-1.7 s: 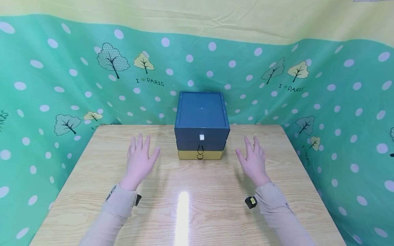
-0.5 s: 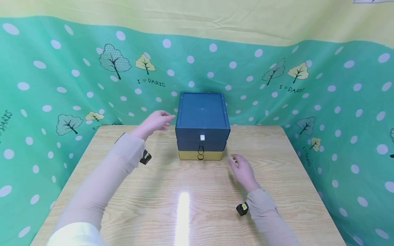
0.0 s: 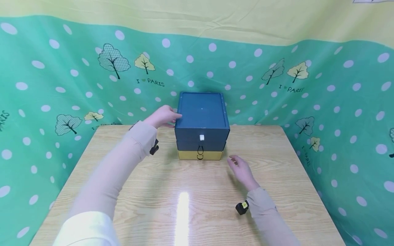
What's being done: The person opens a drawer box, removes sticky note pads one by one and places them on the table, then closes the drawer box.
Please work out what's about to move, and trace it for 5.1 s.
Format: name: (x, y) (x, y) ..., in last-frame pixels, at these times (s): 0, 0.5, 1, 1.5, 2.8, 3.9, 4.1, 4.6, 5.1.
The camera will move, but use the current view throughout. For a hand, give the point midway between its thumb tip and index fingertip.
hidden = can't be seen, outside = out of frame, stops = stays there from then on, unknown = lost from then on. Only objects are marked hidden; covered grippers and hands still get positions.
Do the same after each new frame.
right hand: (228, 159) (226, 156) (223, 152) (211, 148) (199, 140) stops

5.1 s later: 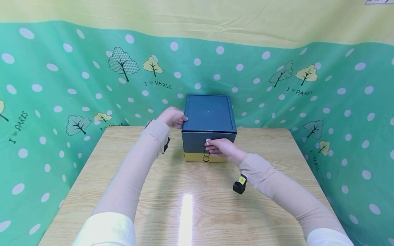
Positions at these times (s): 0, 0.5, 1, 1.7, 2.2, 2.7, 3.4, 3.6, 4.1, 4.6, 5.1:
dark blue drawer with white pull tab: (209, 137) (209, 139) (209, 139) (208, 142) (209, 144) (209, 146) (208, 147) (208, 148) (208, 150) stops
right hand: (204, 144) (204, 145) (204, 146) (205, 151) (205, 153) (205, 156) (204, 159) (204, 160) stops

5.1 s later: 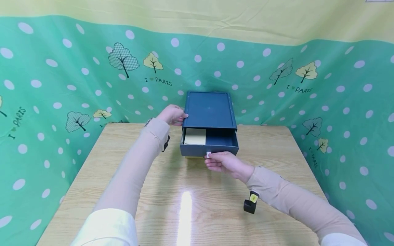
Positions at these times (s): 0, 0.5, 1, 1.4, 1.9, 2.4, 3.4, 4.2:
dark blue drawer with white pull tab: (209, 148) (209, 150) (209, 153) (210, 154) (210, 156) (210, 159) (210, 161) (211, 166)
right hand: (204, 159) (204, 161) (204, 165) (205, 168) (205, 170) (205, 173) (206, 174) (207, 180)

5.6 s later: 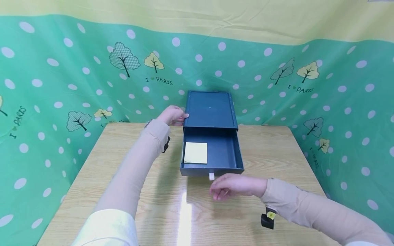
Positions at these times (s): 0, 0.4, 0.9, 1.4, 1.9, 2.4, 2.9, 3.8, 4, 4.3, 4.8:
right hand: (209, 194) (211, 179) (212, 163) (213, 146) (205, 140) (200, 140) (201, 141) (197, 145) stops

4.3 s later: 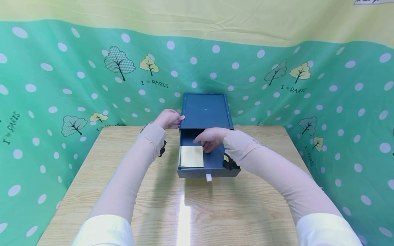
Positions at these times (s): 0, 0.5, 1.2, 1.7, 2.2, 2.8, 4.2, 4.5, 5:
yellow sticky note pad: (192, 156) (192, 156) (191, 160) (192, 160) (191, 159) (192, 152) (207, 137) (216, 132) (237, 129)
right hand: (193, 144) (194, 146) (196, 153) (196, 155) (195, 152) (198, 144) (216, 130) (225, 128) (245, 126)

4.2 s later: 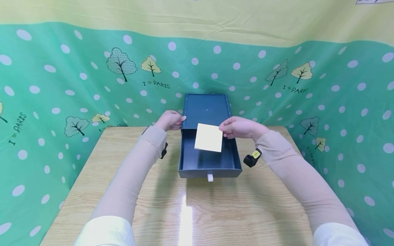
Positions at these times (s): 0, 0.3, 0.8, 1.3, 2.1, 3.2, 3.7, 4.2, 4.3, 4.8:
yellow sticky note pad: (209, 137) (218, 133) (238, 129) (246, 134) (254, 144) (254, 158) (254, 163) (254, 163) (253, 162) (251, 158)
right hand: (217, 131) (227, 128) (246, 126) (254, 131) (262, 141) (262, 155) (261, 159) (261, 159) (260, 158) (258, 154)

